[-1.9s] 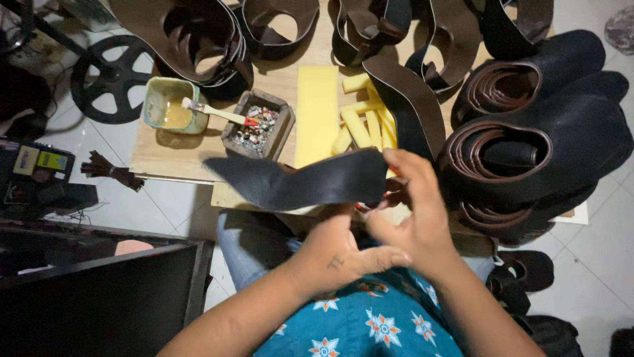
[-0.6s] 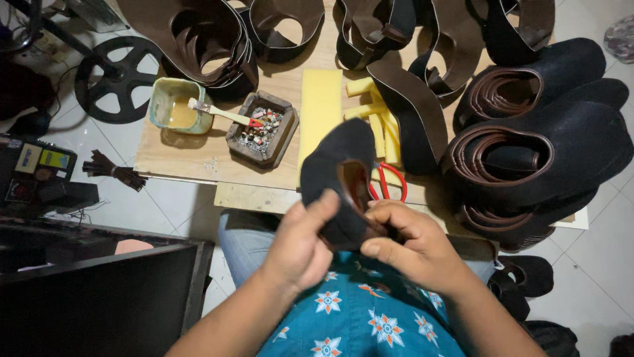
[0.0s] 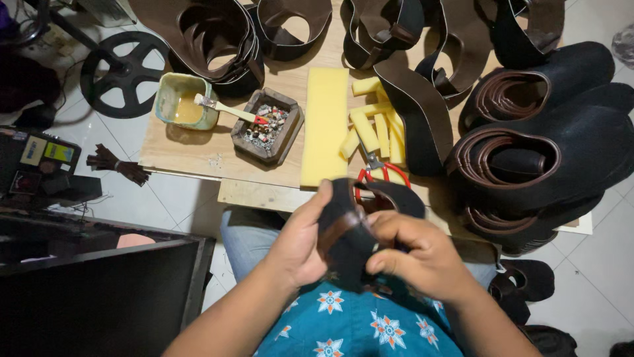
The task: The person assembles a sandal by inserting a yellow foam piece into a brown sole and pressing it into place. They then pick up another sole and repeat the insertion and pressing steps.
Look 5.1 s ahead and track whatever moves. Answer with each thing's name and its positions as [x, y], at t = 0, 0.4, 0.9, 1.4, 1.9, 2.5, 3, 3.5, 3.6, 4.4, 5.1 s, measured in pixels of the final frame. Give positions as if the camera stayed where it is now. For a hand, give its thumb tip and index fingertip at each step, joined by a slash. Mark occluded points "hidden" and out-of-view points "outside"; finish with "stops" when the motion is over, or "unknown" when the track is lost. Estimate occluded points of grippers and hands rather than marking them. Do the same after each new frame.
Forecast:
black leather shoe upper with brown lining: [359, 226] [349, 220] [352, 211] [369, 197] [376, 207] [361, 205] [384, 205] [389, 201] [382, 201] [183, 25] [191, 14]
left hand: [324, 185]/[352, 196] [331, 200]/[354, 188] [348, 216]/[354, 185] [365, 225]/[376, 210] [384, 258]/[385, 248] [376, 242]/[378, 234] [380, 268]/[379, 251] [397, 269]/[392, 256] [398, 266]/[380, 256] [269, 93]/[273, 66] [265, 75]/[257, 49]
right hand: [370, 266]/[374, 245] [385, 236]/[382, 223] [388, 242]/[395, 204] [379, 255]/[374, 217] [396, 228]/[379, 214] [389, 225]/[372, 233] [411, 201]/[393, 206] [442, 183]/[409, 181] [435, 170]/[398, 171] [426, 217]/[413, 211] [453, 278]/[445, 264]

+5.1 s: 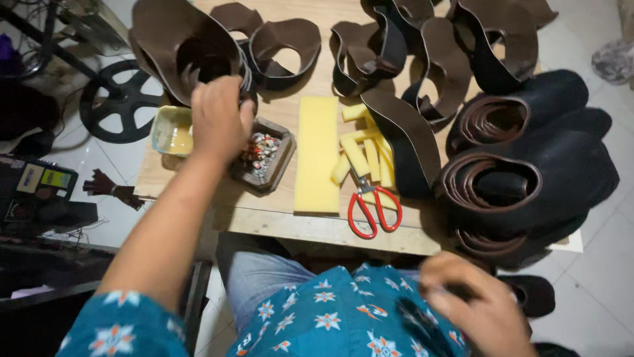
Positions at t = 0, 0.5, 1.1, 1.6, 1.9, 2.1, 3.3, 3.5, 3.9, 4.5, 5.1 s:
black leather shoe upper with brown lining: hidden hidden outside outside outside outside [308, 214] [279, 214] [276, 234] [284, 270] [279, 281]
left hand: [257, 107]/[248, 84] [329, 205]/[328, 192] [326, 215]/[324, 187] [333, 220]/[325, 180] [332, 181]/[333, 168] [335, 166]/[335, 152] [317, 217]/[320, 197] [320, 233]/[323, 212] [312, 222]/[309, 209] [326, 249]/[318, 249] [324, 265]/[318, 250]
right hand: [443, 303]/[435, 290] outside/[533, 326] [415, 180]/[411, 161] [449, 2]/outside outside outside [390, 267]/[368, 239] [382, 258]/[366, 241] [362, 175]/[364, 157] [362, 153]/[376, 143] [366, 147]/[374, 131]

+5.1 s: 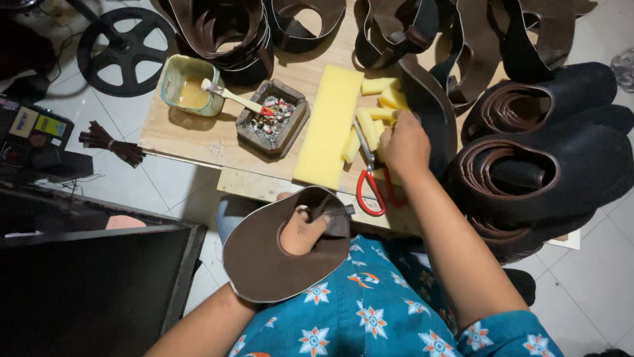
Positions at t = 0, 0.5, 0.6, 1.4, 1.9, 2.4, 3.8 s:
black leather shoe upper with brown lining: [287, 245] [280, 236] [279, 228] [285, 228] [276, 182] [278, 184] [291, 221]
small yellow foam strip: [379, 129] [384, 121] [386, 120] [330, 177] [330, 177] [331, 175] hidden
left hand: [332, 235]/[327, 220] [324, 200]/[315, 196] [327, 192]/[317, 180] [328, 219]/[322, 187] [317, 174]/[312, 176] [319, 173]/[310, 175] [333, 189]/[333, 167]
right hand: [383, 122]/[393, 107] [379, 124]/[389, 113] [381, 126]/[388, 120] [332, 186]/[340, 174] [329, 181]/[343, 172] [332, 184]/[342, 173] [335, 179]/[340, 164]

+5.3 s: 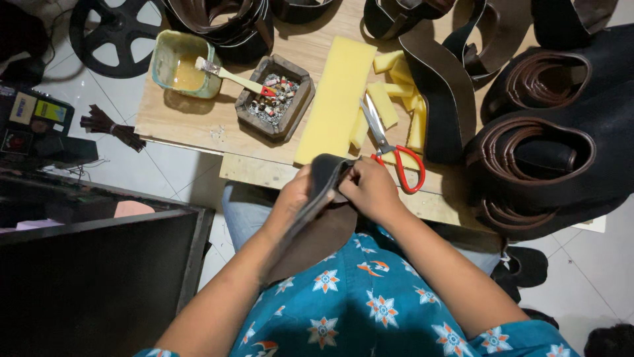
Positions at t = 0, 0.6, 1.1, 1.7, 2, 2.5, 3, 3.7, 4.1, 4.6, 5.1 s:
black leather shoe upper with brown lining: [312, 218] [294, 216] [289, 212] [290, 214] [303, 220] [303, 183] [316, 213] [369, 202] [393, 193] [403, 224] [401, 231]
small yellow foam strip: hidden [330, 174] [329, 182] [327, 179] [340, 196] hidden hidden hidden hidden hidden hidden
left hand: [337, 190]/[343, 169] [328, 213]/[327, 187] [329, 187]/[329, 173] [320, 203]/[323, 186] [338, 190]/[344, 174] [347, 191]/[352, 175] [335, 194]/[339, 178] [321, 182]/[340, 191] [326, 182]/[344, 192] [334, 187]/[337, 165] [335, 181]/[335, 162]
right hand: [342, 181]/[351, 180] [334, 184]/[342, 163] [335, 181]/[332, 163] [329, 174]/[339, 161] [341, 178]/[349, 156] [348, 176]/[360, 157] [351, 178]/[362, 173] [347, 188]/[343, 176] [346, 190]/[343, 177] [356, 204]/[348, 179] [348, 212]/[343, 183]

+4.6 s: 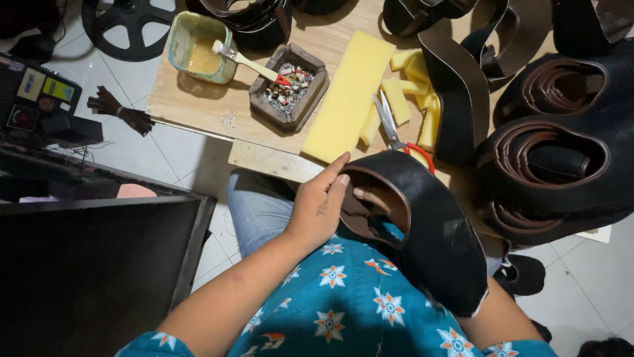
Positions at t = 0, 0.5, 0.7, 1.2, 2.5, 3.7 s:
black leather shoe upper with brown lining: [411, 220] [410, 226] [402, 194] [339, 173] [353, 186] [338, 187]
left hand: [344, 179]/[347, 158] [346, 173]/[347, 154] [327, 154]/[316, 144] [377, 193]/[378, 179] [382, 177]/[378, 195] [372, 166]/[371, 164]
right hand: [365, 196]/[359, 172] [359, 203]/[355, 174] [368, 173]/[377, 165] [381, 167]/[386, 158] [390, 169]/[401, 152] [380, 159]/[385, 141]

